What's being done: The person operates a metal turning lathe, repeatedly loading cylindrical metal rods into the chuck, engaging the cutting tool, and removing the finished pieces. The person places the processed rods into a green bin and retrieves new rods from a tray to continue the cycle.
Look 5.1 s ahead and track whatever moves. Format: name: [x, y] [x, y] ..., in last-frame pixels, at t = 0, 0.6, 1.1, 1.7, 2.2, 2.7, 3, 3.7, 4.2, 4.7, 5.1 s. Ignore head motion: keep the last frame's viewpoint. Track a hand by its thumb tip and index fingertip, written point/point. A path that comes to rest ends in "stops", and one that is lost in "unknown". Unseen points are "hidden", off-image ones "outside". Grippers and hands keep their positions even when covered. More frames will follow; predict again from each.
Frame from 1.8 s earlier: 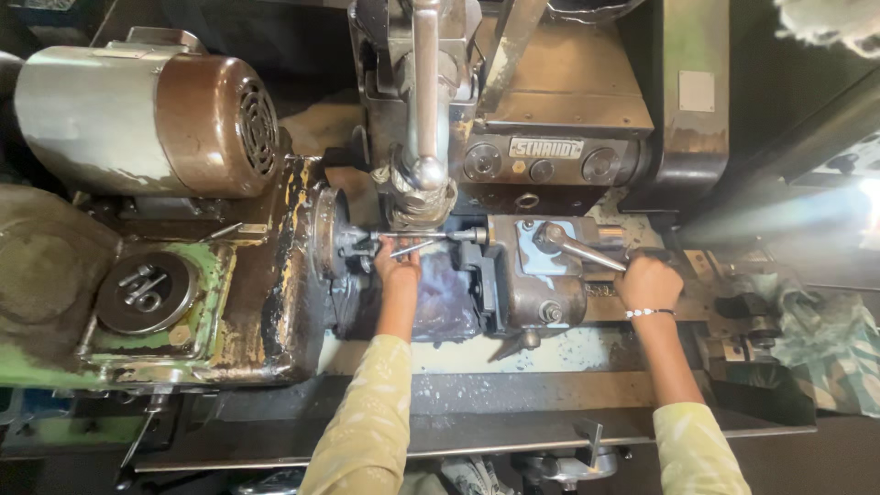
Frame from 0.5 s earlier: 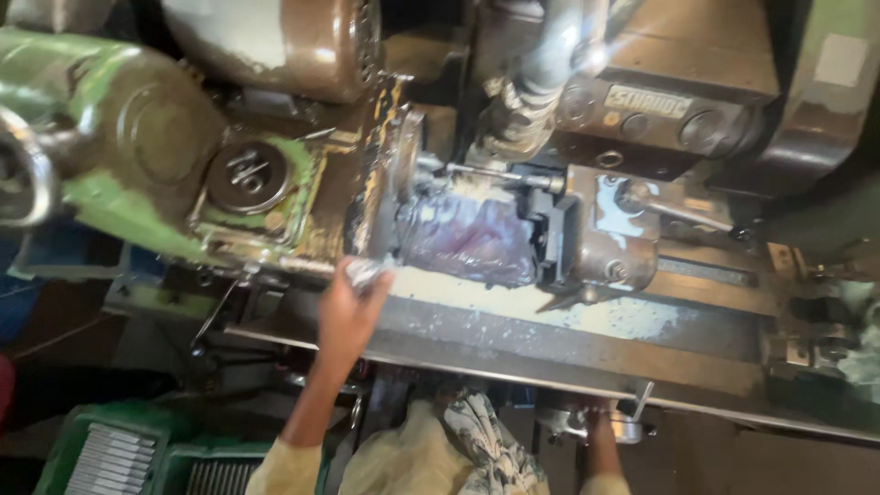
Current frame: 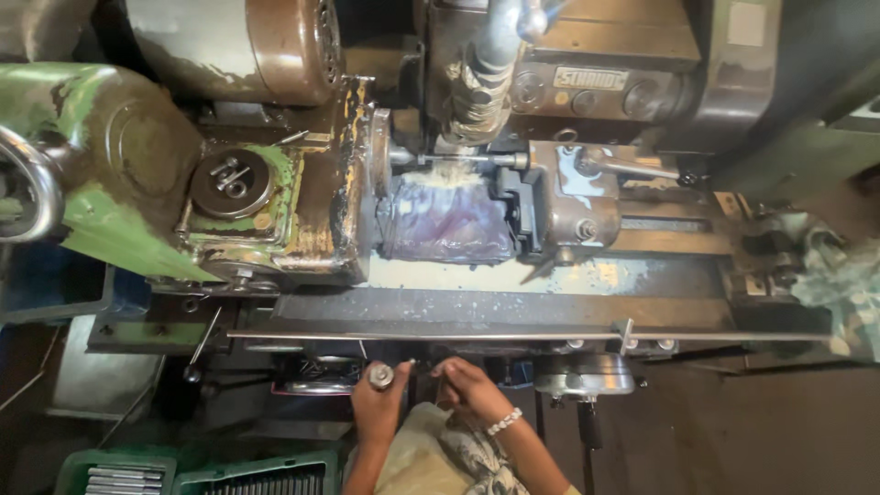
steel rod: [380, 375] [358, 427] [384, 446] [291, 459] [282, 461] hidden hidden hidden hidden hidden hidden
steel rod: hidden hidden hidden hidden hidden hidden hidden outside [286, 442] [360, 415] [380, 423]
steel ring clamp with screw (drive dog): [382, 374] [397, 457] [413, 408] [479, 406] [485, 428] [483, 417] [478, 428] [456, 417] [412, 407] [759, 289] [620, 347]
left hand: [407, 367]/[394, 385] [415, 435]/[389, 449] [385, 396]/[391, 421] [296, 456]/[290, 442] [288, 465]/[284, 445] outside outside outside [284, 441]/[290, 434] [352, 422]/[367, 412] [393, 414]/[410, 404]
right hand: [456, 365]/[443, 372] [430, 419]/[427, 433] [403, 401]/[417, 409] [492, 411]/[500, 408] [496, 432]/[503, 428] [492, 417]/[499, 413] [488, 427]/[495, 421] [465, 415]/[471, 410] [423, 408]/[427, 401] [793, 313]/[798, 321] [668, 365]/[671, 361]

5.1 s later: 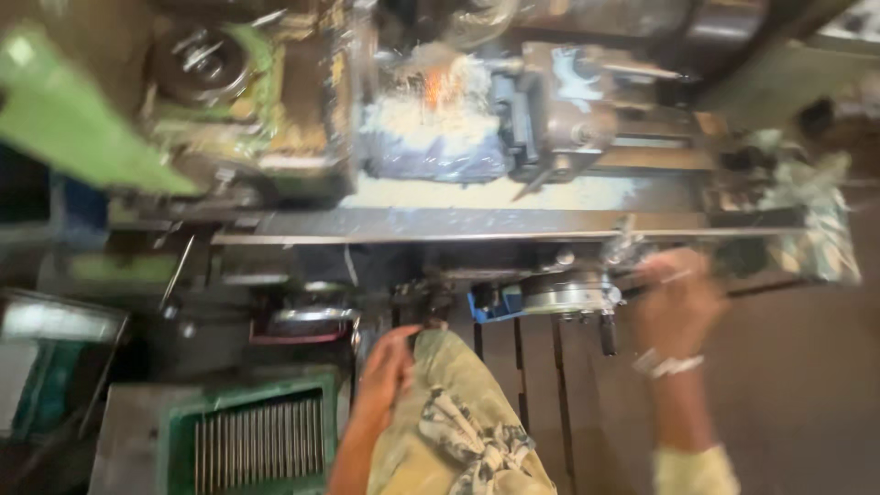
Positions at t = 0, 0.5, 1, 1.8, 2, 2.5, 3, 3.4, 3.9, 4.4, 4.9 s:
steel tailstock lever with black knob: [643, 70] [643, 70] [643, 70] [643, 70] [643, 70] [643, 70] [643, 70] [643, 70] [643, 70] [631, 106] [627, 114]
steel rod: [384, 351] [419, 354] [396, 385] [389, 409] [387, 420] [378, 429] [385, 373] [409, 315] [469, 209] [456, 132] [447, 130]
steel ring clamp with screw (drive dog): [623, 252] [423, 340] [401, 349] [456, 409] [450, 424] [368, 376] [391, 353] [400, 303] [474, 190] [421, 122] [416, 120]
left hand: [399, 339]/[414, 331] [417, 336]/[440, 328] [389, 348]/[421, 343] [462, 428]/[445, 382] [453, 444]/[438, 403] [395, 363]/[391, 368] [429, 347]/[428, 362] [455, 301]/[445, 320] [495, 201]/[481, 220] [444, 113]/[438, 111] [428, 116]/[428, 115]
right hand: [669, 262]/[672, 257] [449, 358]/[454, 345] [434, 366]/[443, 355] [470, 393]/[463, 399] [451, 395]/[464, 413] [416, 370]/[415, 358] [451, 348]/[438, 335] [457, 303]/[490, 293] [517, 205]/[535, 228] [658, 120]/[661, 116] [653, 129]/[664, 129]

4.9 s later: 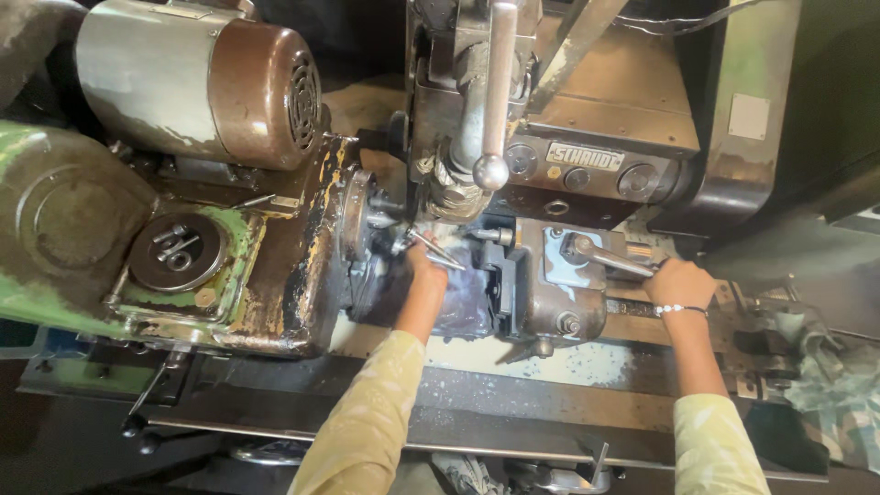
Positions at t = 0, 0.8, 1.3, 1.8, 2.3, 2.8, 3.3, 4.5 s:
steel rod: [429, 245] [433, 244] [433, 245] [385, 272] outside outside outside outside
steel rod: [436, 249] [433, 232] [438, 230] [435, 225] [435, 225] [435, 225] [435, 225] hidden
steel ring clamp with screw (drive dog): [390, 241] [386, 246] [391, 251] [386, 257] outside outside outside outside
left hand: [420, 230]/[421, 229] [407, 223]/[412, 222] [409, 229]/[410, 228] [403, 270]/[399, 267] [245, 472]/[237, 480] [336, 494]/outside outside outside
right hand: [654, 277]/[667, 277] [655, 275]/[671, 273] [653, 275]/[679, 266] [661, 470]/[654, 480] [496, 423]/[491, 434] [369, 475]/[359, 494] outside outside

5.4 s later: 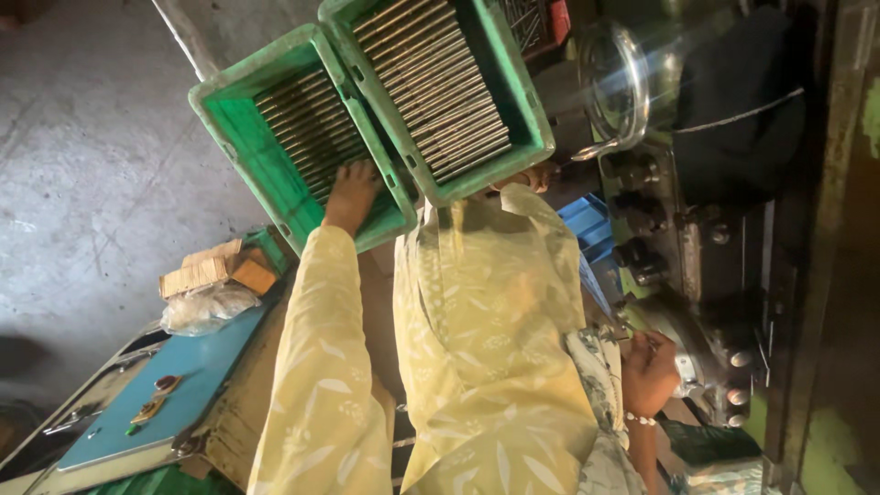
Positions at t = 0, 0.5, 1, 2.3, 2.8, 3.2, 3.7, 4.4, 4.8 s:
steel rod: [356, 170] [404, 160] [699, 351] [651, 309] [639, 291] [791, 392] outside outside outside
steel ring clamp with screw (drive dog): [609, 331] [612, 300] [732, 360] [660, 307] [692, 333] [830, 410] outside outside outside
left hand: [367, 191]/[376, 180] [411, 172]/[410, 157] [742, 366]/[727, 357] [711, 319]/[690, 309] [659, 308]/[640, 311] [807, 426]/[763, 416] outside outside outside
right hand: [639, 335]/[649, 334] [627, 318]/[638, 316] [747, 401]/[751, 401] [693, 403]/[684, 395] [727, 426]/[748, 432] [817, 463]/[842, 480] outside outside outside

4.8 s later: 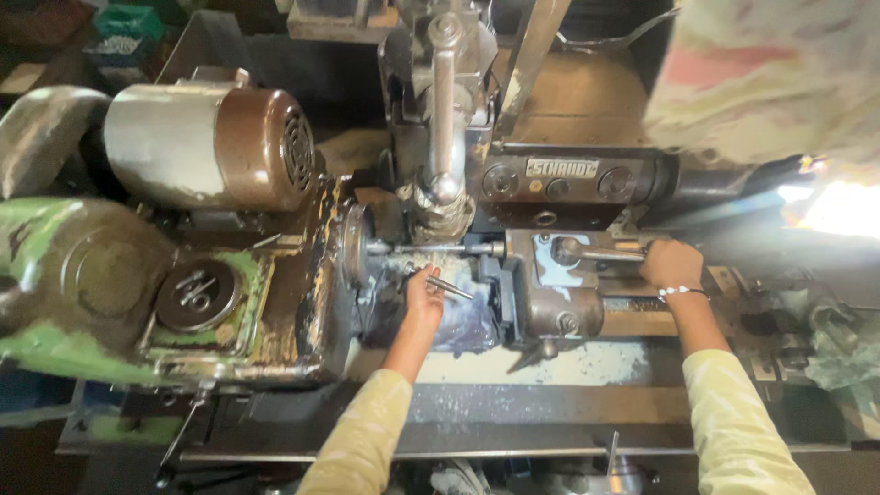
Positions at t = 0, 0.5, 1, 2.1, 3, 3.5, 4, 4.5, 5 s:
steel rod: [430, 249] [439, 261] [445, 280] [441, 280] [431, 274] [438, 265] [437, 278] [408, 310] outside
steel rod: [445, 287] [449, 271] [439, 264] [443, 259] [430, 257] [439, 247] [430, 250] stops
steel ring clamp with screw (drive dog): [388, 249] [400, 268] [412, 286] [402, 286] [391, 278] [404, 274] [404, 281] [390, 280] outside
steel ring clamp with screw (drive dog): [413, 272] [415, 264] [418, 257] [412, 257] [400, 251] [402, 249] [394, 253] stops
left hand: [430, 265]/[424, 264] [434, 247]/[433, 251] [424, 266]/[418, 266] [421, 266]/[419, 264] [411, 259]/[408, 260] [414, 256]/[418, 253] [408, 264]/[413, 259] [411, 274]/[411, 285] [331, 463]/[317, 479]
right hand: [647, 263]/[653, 259] [641, 286]/[655, 286] [646, 265]/[658, 261] [646, 266]/[659, 261] [647, 265]/[657, 261] [648, 288]/[662, 292] [641, 278]/[673, 277] [636, 481]/[636, 478] [471, 478]/[458, 467]

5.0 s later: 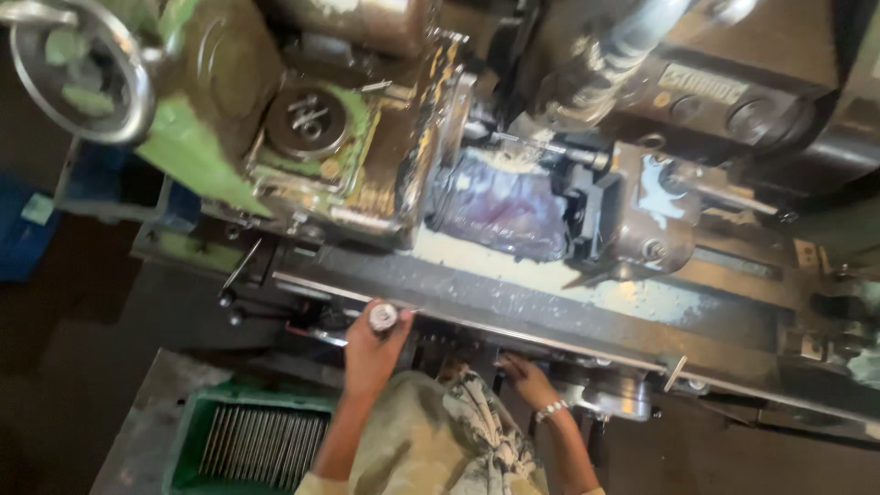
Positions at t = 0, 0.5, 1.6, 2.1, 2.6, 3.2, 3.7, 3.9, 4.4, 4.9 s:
steel rod: [382, 319] [385, 359] [375, 385] [268, 424] hidden hidden hidden hidden hidden hidden
steel rod: hidden hidden hidden hidden hidden [298, 487] [263, 494] [256, 442] [376, 440] [397, 412]
steel ring clamp with screw (drive dog): [384, 318] [389, 356] [404, 359] [457, 393] [455, 394] [473, 389] [445, 390] [405, 392] [395, 391] [404, 404]
left hand: [411, 308]/[395, 319] [415, 344]/[395, 362] [385, 396]/[390, 388] [277, 427]/[278, 403] [266, 488]/[250, 478] [315, 483]/[309, 469] [267, 486]/[267, 491] [263, 446]/[264, 439] [386, 402]/[394, 375] [408, 402]/[415, 395]
right hand: [505, 364]/[495, 353] [447, 345]/[434, 356] [423, 370]/[429, 366] [470, 399]/[478, 394] [464, 398]/[469, 392] [483, 392]/[488, 386] [457, 389]/[461, 384] [413, 391]/[417, 381] [421, 398]/[425, 390] [428, 418]/[432, 411]

